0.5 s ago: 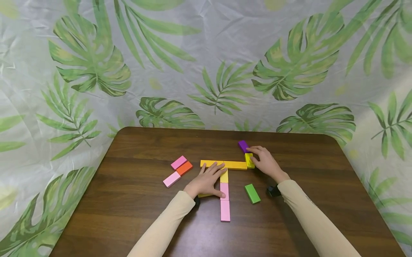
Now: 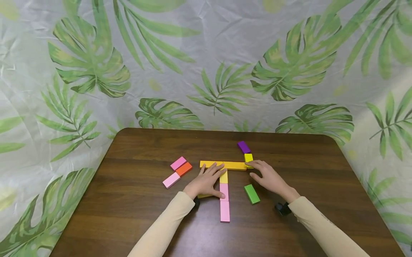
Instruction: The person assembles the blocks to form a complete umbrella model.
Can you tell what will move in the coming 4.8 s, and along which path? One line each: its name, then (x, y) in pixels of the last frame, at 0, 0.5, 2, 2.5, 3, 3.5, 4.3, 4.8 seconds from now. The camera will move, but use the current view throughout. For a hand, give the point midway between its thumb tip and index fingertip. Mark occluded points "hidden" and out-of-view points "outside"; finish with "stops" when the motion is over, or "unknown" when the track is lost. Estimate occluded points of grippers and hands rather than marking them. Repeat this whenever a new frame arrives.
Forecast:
green block: (252, 194) (252, 195) (246, 184) (241, 165) (234, 153) (231, 150) (231, 150) (230, 147)
right hand: (250, 168) (248, 185) (247, 182) (243, 165) (237, 152) (234, 150) (238, 153) (237, 152)

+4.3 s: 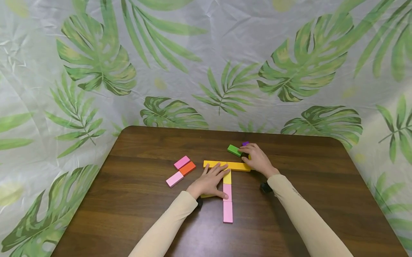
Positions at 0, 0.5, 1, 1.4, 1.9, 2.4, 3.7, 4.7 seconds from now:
green block: (235, 151) (234, 147) (234, 141) stops

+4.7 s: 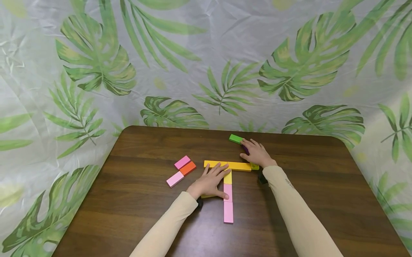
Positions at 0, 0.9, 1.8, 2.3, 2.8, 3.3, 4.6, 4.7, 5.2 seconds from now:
bright pink block: (183, 162) (183, 162) (183, 162) (183, 162) (183, 162) (184, 159) (193, 156) (196, 154) (208, 149)

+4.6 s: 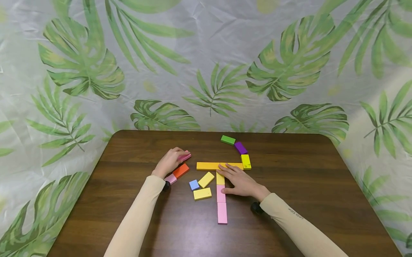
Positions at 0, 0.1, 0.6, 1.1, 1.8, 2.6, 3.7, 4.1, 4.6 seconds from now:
bright pink block: (185, 158) (188, 156) (200, 150) (204, 151) (203, 150) (210, 143) (214, 140) stops
left hand: (189, 156) (192, 154) (203, 148) (206, 150) (203, 157) (211, 150) (216, 147) stops

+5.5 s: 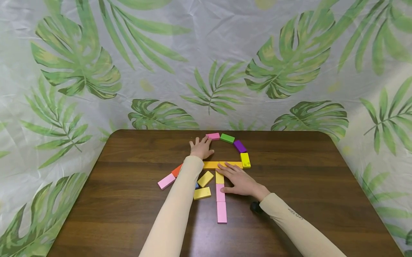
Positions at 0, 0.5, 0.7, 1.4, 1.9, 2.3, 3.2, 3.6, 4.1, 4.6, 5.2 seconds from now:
red-orange block: (176, 171) (176, 171) (176, 171) (176, 171) (176, 171) (176, 171) (182, 170) (183, 169) (185, 163) (194, 153) (196, 151)

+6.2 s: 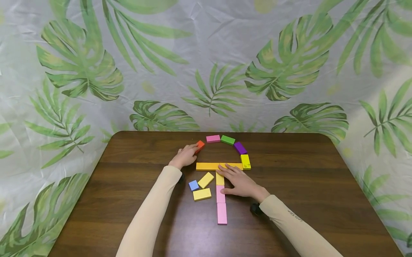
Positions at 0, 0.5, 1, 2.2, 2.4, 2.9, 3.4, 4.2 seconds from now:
left hand: (202, 151) (204, 149) (204, 148) (203, 149) (202, 149) (191, 155) (178, 173) (174, 183)

